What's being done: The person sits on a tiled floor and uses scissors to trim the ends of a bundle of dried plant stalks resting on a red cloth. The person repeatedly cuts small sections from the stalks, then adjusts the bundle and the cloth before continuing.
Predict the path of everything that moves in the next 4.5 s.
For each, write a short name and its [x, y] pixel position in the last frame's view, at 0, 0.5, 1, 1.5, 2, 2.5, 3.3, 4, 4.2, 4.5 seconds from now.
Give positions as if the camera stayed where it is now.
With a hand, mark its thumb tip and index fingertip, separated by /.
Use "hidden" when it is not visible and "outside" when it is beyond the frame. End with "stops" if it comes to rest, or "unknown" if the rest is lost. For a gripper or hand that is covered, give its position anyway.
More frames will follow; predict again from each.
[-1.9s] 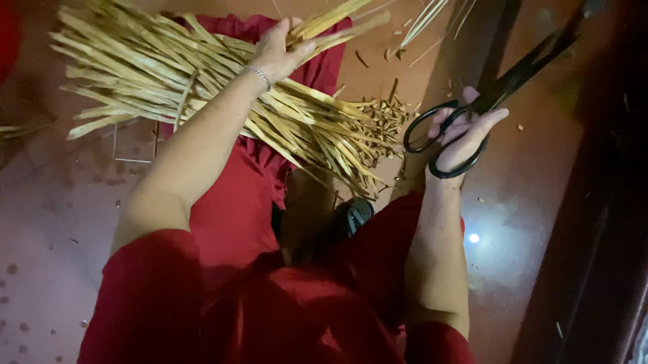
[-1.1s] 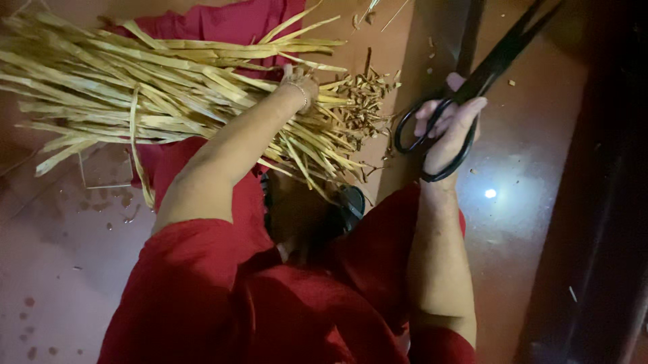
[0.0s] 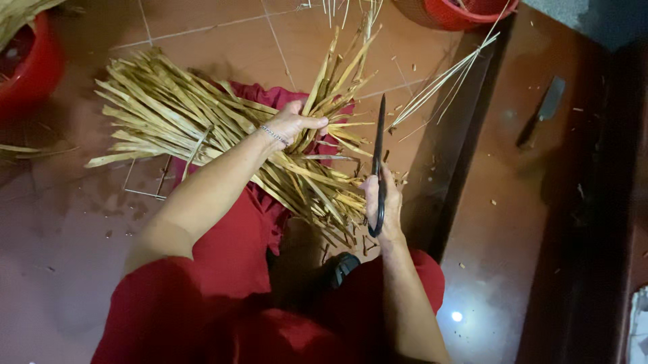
large black scissors: [378, 162] [381, 154] [391, 155] [397, 157] [440, 169] [441, 183] [373, 214] [417, 207] [456, 227] [470, 265]
bundle of dried plant stalks: [233, 136] [234, 137] [236, 137] [236, 139] [241, 140] [256, 144] [266, 135] [254, 125] [252, 127] [240, 123]
left hand: [325, 122]/[327, 117] [330, 128]/[333, 128] [335, 134]/[332, 135] [334, 151]/[335, 145] [343, 151]/[336, 112] [258, 188]/[254, 186] [279, 163]/[287, 161] [222, 171]/[214, 167] [193, 143]/[152, 121] [190, 152]/[174, 149]
right hand: [373, 177]/[378, 162] [374, 167]/[385, 154] [385, 169]/[391, 157] [389, 169]/[394, 158] [437, 174]/[422, 182] [438, 188]/[426, 187] [365, 219]/[385, 218] [411, 203]/[422, 195] [452, 227]/[464, 231] [457, 254]/[468, 261]

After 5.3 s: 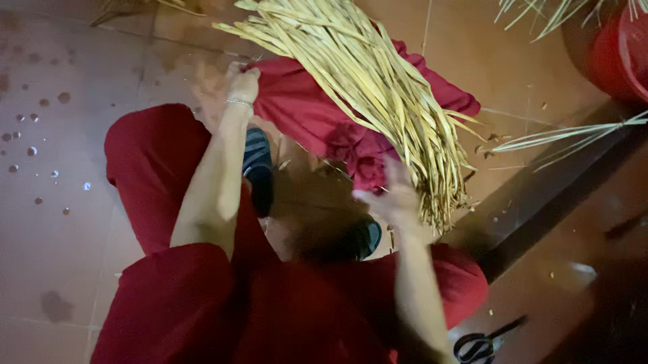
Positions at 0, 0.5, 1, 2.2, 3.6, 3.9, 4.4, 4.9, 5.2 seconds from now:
bundle of dried plant stalks: [370, 86] [370, 86] [341, 90] [354, 95] [345, 125] [342, 118] [344, 125] [343, 124] [352, 113]
red cloth: [339, 121] [315, 100] [307, 126] [349, 69] [345, 111] [339, 94] [342, 103] [343, 100] [350, 82]
left hand: [258, 60]/[253, 53] [207, 42]/[205, 32] [188, 35]/[170, 18] [287, 15]/outside [274, 116]/[290, 119] [278, 107]/[291, 105] [288, 142]/[279, 156] [301, 124]/[281, 137] [321, 81]/[297, 99]
right hand: [362, 198]/[389, 167] [365, 173]/[368, 169] [428, 170]/[428, 157] [366, 149]/[392, 93] [398, 188]/[403, 143] [366, 73]/[380, 60] [343, 67]/[349, 63] [325, 84]/[329, 89] [344, 114]/[355, 71]

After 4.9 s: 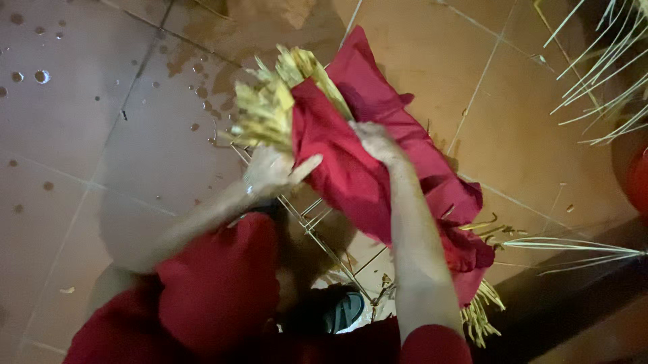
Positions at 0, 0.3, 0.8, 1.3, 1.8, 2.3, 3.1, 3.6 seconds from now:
bundle of dried plant stalks: [359, 172] [373, 170] [393, 166] [389, 163] [423, 125] [586, 141] outside outside
red cloth: [370, 172] [384, 166] [393, 166] [394, 164] [427, 131] [586, 141] outside outside
left hand: [314, 168]/[288, 173] [348, 125]/[316, 134] [327, 149]/[322, 150] [350, 154]/[361, 160] [375, 137]/[371, 117] [539, 138]/[586, 102] unknown
right hand: [351, 122]/[354, 124] [365, 180]/[391, 138] [381, 175]/[412, 123] [386, 161]/[414, 129] [446, 149]/[459, 121] [636, 180]/outside outside outside

